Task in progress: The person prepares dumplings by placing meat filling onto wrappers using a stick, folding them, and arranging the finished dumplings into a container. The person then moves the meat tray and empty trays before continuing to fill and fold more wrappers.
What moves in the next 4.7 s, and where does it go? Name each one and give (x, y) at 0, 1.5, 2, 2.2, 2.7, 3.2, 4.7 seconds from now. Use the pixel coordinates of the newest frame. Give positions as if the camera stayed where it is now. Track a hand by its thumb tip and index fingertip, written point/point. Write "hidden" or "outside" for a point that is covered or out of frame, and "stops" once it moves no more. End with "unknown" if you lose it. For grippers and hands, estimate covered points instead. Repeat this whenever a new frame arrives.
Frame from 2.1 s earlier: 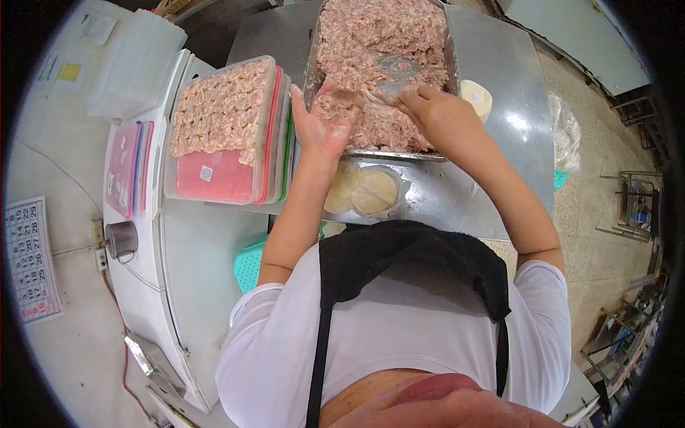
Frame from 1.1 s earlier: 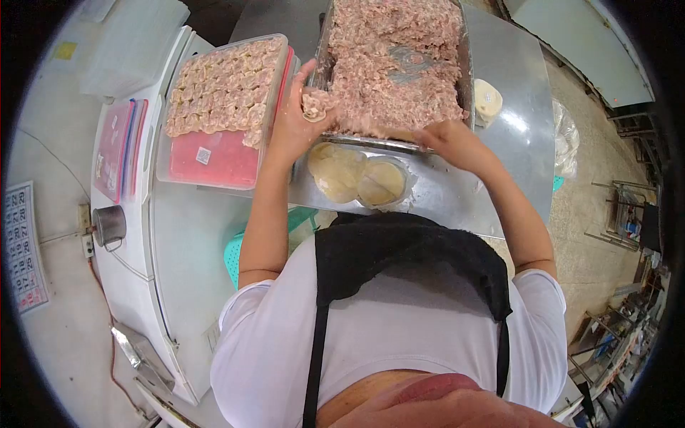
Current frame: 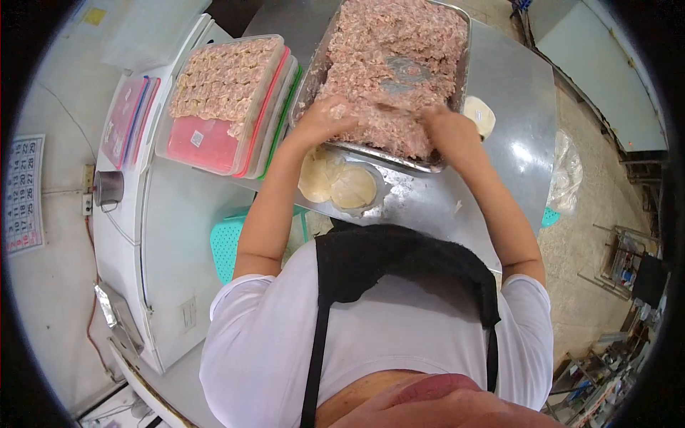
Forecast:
flat filling stick: (398, 109) (316, 128) (357, 103) (374, 86) (453, 51) (406, 93) (378, 79)
meat dumpling in round wrapper: (339, 111) (206, 132) (222, 129) stops
meat dumpling in round wrapper: hidden hidden hidden hidden hidden (363, 184) (320, 162)
left hand: (355, 120)/(353, 103) (208, 145)/(200, 110) (228, 133)/(214, 100) (226, 137)/(220, 114) (241, 135)/(228, 106) (359, 186)/(362, 172) (321, 159)/(325, 153)
right hand: (428, 121)/(428, 114) (320, 157)/(330, 148) (374, 131)/(378, 138) (399, 109)/(400, 129) (479, 51)/(492, 56) (433, 92)/(436, 93) (391, 83)/(402, 87)

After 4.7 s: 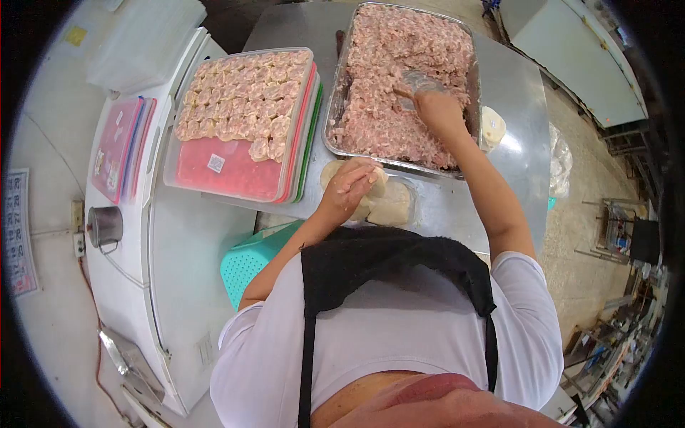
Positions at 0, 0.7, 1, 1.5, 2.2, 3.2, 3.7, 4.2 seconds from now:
flat filling stick: (405, 94) (394, 92) (373, 133) (399, 118) (446, 124) (435, 106) (453, 125) (449, 122)
meat dumpling in round wrapper: (372, 180) (338, 189) (354, 184) (374, 109) (381, 121) (384, 104) (414, 115) (392, 119)
left hand: (376, 177)/(375, 170) (331, 177)/(341, 164) (343, 171)/(351, 164) (337, 81)/(368, 74) (371, 97)/(380, 93) (371, 76)/(390, 76) (436, 137)/(444, 112) (414, 130)/(398, 110)
right hand: (418, 98)/(427, 102) (402, 93)/(411, 95) (384, 135)/(394, 135) (411, 125)/(408, 120) (463, 136)/(462, 128) (468, 121)/(462, 112) (479, 132)/(468, 126) (472, 129)/(470, 120)

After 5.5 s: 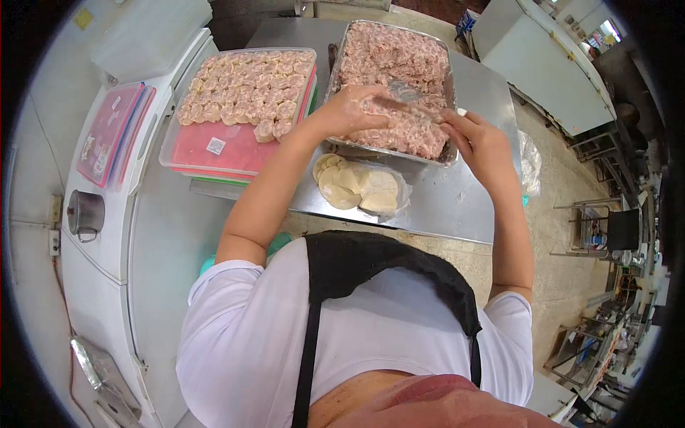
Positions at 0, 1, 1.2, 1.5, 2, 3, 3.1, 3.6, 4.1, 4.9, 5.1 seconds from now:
flat filling stick: (412, 109) (409, 139) (398, 139) (394, 136) (390, 92) (367, 106) (369, 113) (359, 103) (349, 93) (357, 146) (371, 134)
meat dumpling in round wrapper: (369, 106) (211, 126) (236, 132) (253, 132) (249, 128) stops
meat dumpling in round wrapper: hidden hidden hidden hidden hidden (388, 185) (388, 185) (382, 186) (371, 176) (351, 158) (353, 136)
left hand: (386, 120)/(379, 104) (214, 138)/(208, 108) (240, 140)/(231, 101) (254, 129)/(249, 93) (234, 116)/(232, 88) (393, 187)/(389, 175) (390, 188)/(388, 176) (377, 203)/(389, 189) (356, 169)/(361, 161) (342, 154)/(338, 146) (340, 130)/(344, 131)
right hand: (446, 125)/(448, 115) (415, 157)/(409, 155) (406, 166)/(400, 161) (405, 161)/(397, 160) (411, 93)/(416, 103) (376, 104)/(382, 105) (378, 112)/(382, 113) (378, 101)/(381, 103) (376, 94)/(381, 98) (372, 139)/(382, 143) (382, 132)/(387, 142)

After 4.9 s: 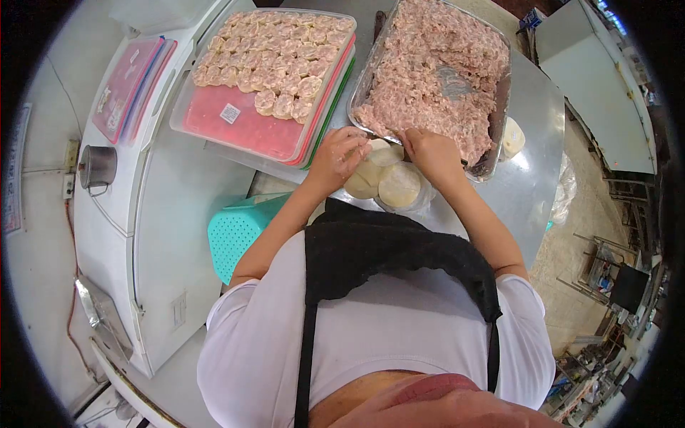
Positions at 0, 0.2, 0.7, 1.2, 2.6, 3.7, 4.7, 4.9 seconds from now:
flat filling stick: (385, 137) (404, 127) (464, 93) (476, 118) (403, 138) hidden hidden (406, 110)
meat dumpling in round wrapper: (375, 153) (382, 128) (411, 79) (417, 97) (383, 148) (378, 150) (370, 154) (367, 146)
left hand: (366, 147)/(364, 136) (369, 119)/(374, 119) (368, 51)/(409, 46) (420, 66)/(437, 78) (380, 136)/(390, 135) (377, 143)/(385, 137) (365, 142)/(373, 136) (362, 134)/(371, 130)
right hand: (404, 134)/(415, 139) (417, 128)/(421, 140) (476, 97)/(451, 103) (484, 111)/(462, 118) (410, 135)/(425, 143) (402, 119)/(413, 123) (398, 116)/(414, 121) (416, 106)/(425, 118)

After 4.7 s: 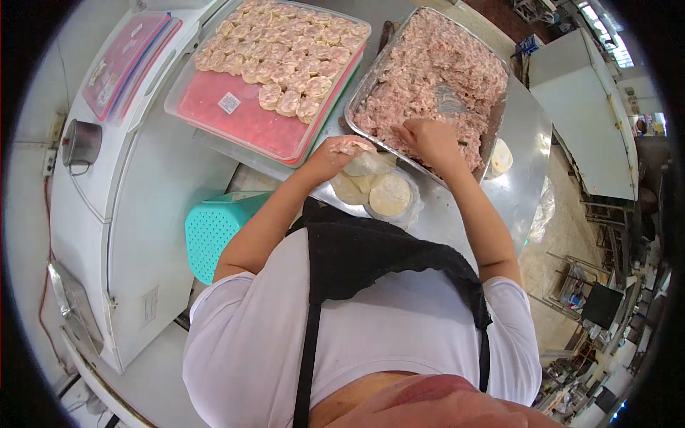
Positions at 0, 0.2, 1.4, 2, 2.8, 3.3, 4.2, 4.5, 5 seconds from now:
flat filling stick: hidden (407, 123) (449, 121) (487, 121) (468, 132) (429, 140) (443, 154) (439, 134) (422, 91)
meat dumpling in round wrapper: (367, 162) (365, 154) (406, 100) (453, 94) (423, 116) (398, 118) (249, 89) stops
left hand: (364, 149)/(371, 144) (363, 142)/(371, 138) (385, 66)/(416, 73) (467, 101)/(463, 83) (439, 139)/(438, 103) (409, 138)/(415, 103) (251, 97)/(248, 56) (261, 92)/(264, 51) (347, 134)/(358, 118)
right hand: (399, 127)/(412, 134) (418, 120)/(423, 132) (468, 144)/(470, 139) (503, 139)/(492, 136) (489, 146)/(486, 141) (467, 165)/(467, 149) (442, 183)/(434, 174) (450, 164)/(436, 168) (439, 95)/(446, 101)

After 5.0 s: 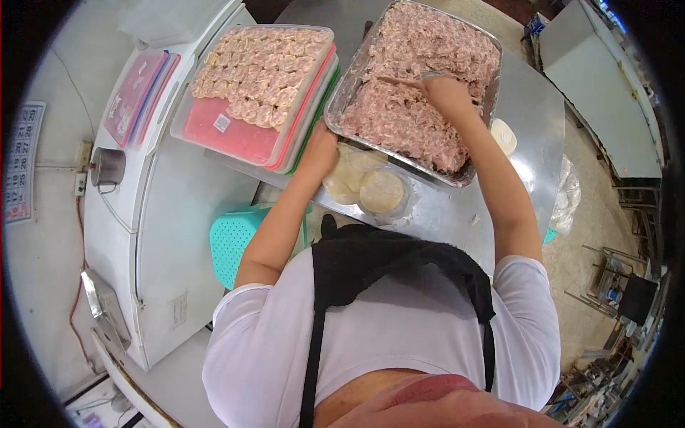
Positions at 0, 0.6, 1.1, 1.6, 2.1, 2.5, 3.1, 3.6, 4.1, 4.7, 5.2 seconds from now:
flat filling stick: (400, 82) hidden hidden hidden (385, 115) (398, 115) (396, 114) (396, 99) (409, 98) (438, 114) (409, 113)
meat dumpling in round wrapper: hidden hidden hidden hidden (363, 161) (351, 165) (350, 150) (375, 89) (380, 94) (410, 100) (387, 108)
left hand: (332, 137)/(340, 120) (359, 116)/(364, 110) (345, 156)/(344, 152) (337, 144)/(343, 127) (367, 166)/(371, 154) (343, 147)/(344, 150) (344, 136)/(348, 129) (338, 59)/(378, 57) (346, 57)/(384, 65) (428, 117)/(436, 94) (404, 122)/(396, 101)
right hand: (417, 83)/(429, 88) (403, 137)/(411, 141) (389, 68)/(394, 68) (364, 126)/(372, 125) (395, 113)/(401, 123) (410, 116)/(417, 113) (401, 117)/(405, 122) (407, 108)/(409, 95) (449, 124)/(443, 109) (461, 125)/(453, 120) (442, 131)/(437, 117)

